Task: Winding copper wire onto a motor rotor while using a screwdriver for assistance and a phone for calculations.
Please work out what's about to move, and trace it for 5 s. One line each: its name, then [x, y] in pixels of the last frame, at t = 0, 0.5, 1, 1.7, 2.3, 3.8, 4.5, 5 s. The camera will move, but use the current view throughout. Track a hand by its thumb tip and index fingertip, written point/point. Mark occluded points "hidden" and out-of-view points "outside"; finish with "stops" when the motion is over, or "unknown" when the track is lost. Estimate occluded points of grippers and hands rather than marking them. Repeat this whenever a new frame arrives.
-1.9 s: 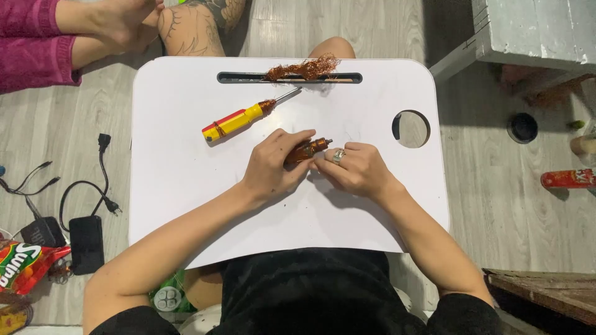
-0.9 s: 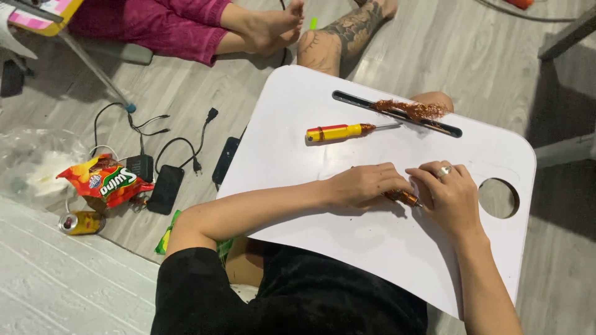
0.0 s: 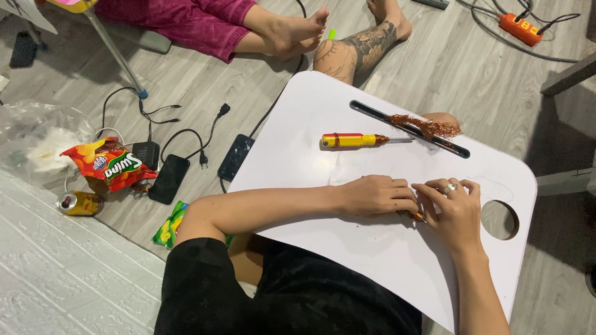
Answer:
copper-wound motor rotor: [406, 213] [408, 213] [409, 212] [408, 209] [408, 208] [401, 170] [401, 171] [401, 184]
left hand: [408, 213]/[418, 208] [410, 213]/[419, 208] [410, 211]/[417, 207] [405, 211]/[413, 206] [404, 208]/[418, 201] [404, 180]/[412, 174] [405, 178]/[408, 182] [412, 195]/[401, 188]

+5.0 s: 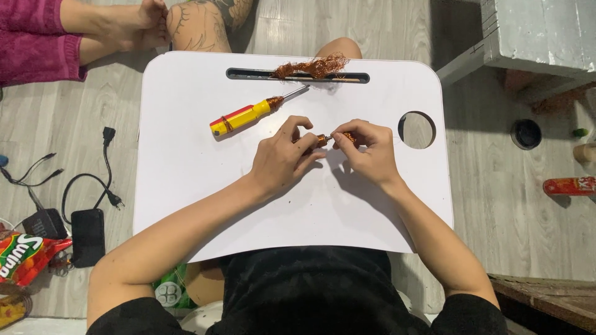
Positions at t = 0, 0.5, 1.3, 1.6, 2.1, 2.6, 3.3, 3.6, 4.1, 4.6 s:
copper-wound motor rotor: [309, 143] [306, 137] [305, 143] [313, 162] [311, 158] [309, 158] [311, 161] [312, 163] [312, 164] [309, 155]
small copper wire spool: [350, 139] [351, 153] [349, 153] hidden hidden hidden [358, 151] [356, 149] [349, 142] [342, 136]
left hand: [323, 151]/[311, 147] [319, 143]/[313, 143] [319, 145]/[311, 143] [325, 151]/[312, 151] [320, 143]/[313, 143] [318, 141]/[315, 138] [316, 142]/[313, 143] [318, 147]/[313, 147] [321, 151]/[315, 151] [311, 139]/[308, 140]
right hand: [336, 134]/[333, 135] [332, 145]/[323, 140] [326, 146]/[323, 145] [323, 140]/[321, 136] [325, 140]/[322, 138] [323, 142]/[323, 136] [336, 148]/[333, 153] [333, 149]/[329, 141] [338, 136]/[333, 140] [370, 114]/[368, 115]

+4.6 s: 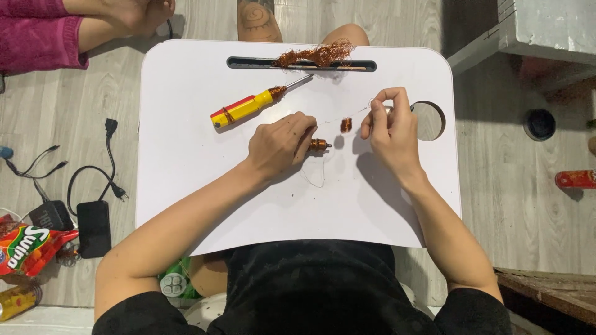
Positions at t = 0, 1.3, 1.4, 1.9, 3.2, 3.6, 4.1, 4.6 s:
copper-wound motor rotor: [312, 144] [311, 141] [311, 140] [310, 140] [308, 161] [305, 126] [295, 117] [301, 136]
small copper wire spool: [346, 125] [346, 125] [344, 126] [348, 139] hidden [371, 121] hidden hidden
left hand: [314, 128]/[311, 129] [312, 121]/[308, 122] [311, 121]/[307, 121] [312, 122]/[309, 122] [319, 182]/[314, 162] [316, 140]/[313, 139] [313, 124]/[308, 120] [315, 146]/[315, 126]
right hand: [376, 101]/[374, 102] [335, 133]/[345, 117] [336, 134]/[341, 121] [339, 141]/[335, 135] [366, 101]/[375, 93] [356, 116]/[354, 114] [325, 138]/[320, 136] [331, 131]/[327, 128]

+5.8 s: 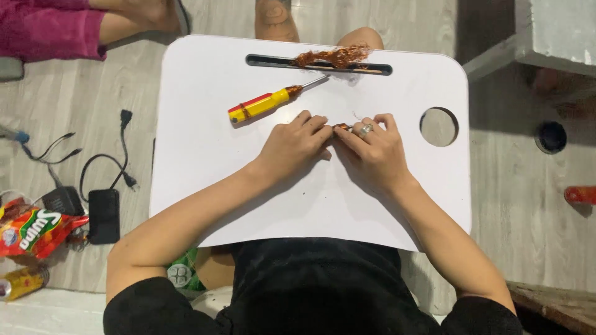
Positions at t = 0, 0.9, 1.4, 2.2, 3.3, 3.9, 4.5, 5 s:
copper-wound motor rotor: [333, 131] [366, 122] [366, 122] [366, 122] [366, 122] [351, 120] [355, 115] [367, 150]
left hand: [330, 150]/[324, 137] [146, 168]/[151, 137] [11, 197]/[3, 193] outside [358, 144]/[378, 135] [340, 141]/[352, 108] [338, 134]/[351, 105] [355, 164]/[366, 142]
right hand: [332, 134]/[335, 131] [369, 120]/[365, 116] [372, 121]/[367, 116] [382, 122]/[376, 114] [367, 133]/[368, 141] [359, 131]/[350, 125] [364, 137]/[356, 128] [376, 147]/[368, 135]

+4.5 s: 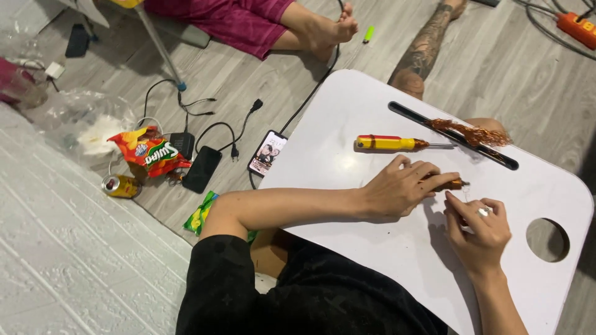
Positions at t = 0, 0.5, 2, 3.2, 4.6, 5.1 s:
copper-wound motor rotor: [443, 184] [441, 220] [431, 221] [406, 214] [399, 177] [400, 180]
left hand: [428, 193]/[456, 174] [435, 225]/[455, 211] [427, 225]/[444, 211] [428, 219]/[430, 208] [436, 186]/[429, 173] [435, 190]/[428, 177]
right hand: [451, 206]/[448, 196] [456, 221]/[454, 207] [446, 217]/[445, 209] [452, 195]/[452, 198] [457, 203]/[467, 192] [475, 203]/[460, 194]

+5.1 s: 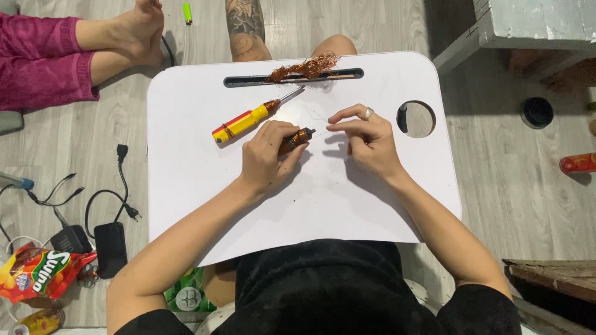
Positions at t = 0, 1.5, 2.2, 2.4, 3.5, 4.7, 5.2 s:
copper-wound motor rotor: [292, 140] [284, 136] [290, 142] [286, 141] [302, 166] [305, 140] [304, 142]
left hand: [308, 140]/[297, 132] [288, 129]/[300, 122] [288, 123]/[305, 118] [292, 131]/[305, 123] [320, 174]/[317, 157] [305, 154]/[309, 145] [305, 151]/[303, 142]
right hand: [350, 128]/[330, 130] [339, 136]/[337, 152] [346, 140]/[338, 152] [340, 137]/[335, 148] [323, 152]/[327, 154] [316, 149]/[319, 152] [317, 147]/[315, 149]

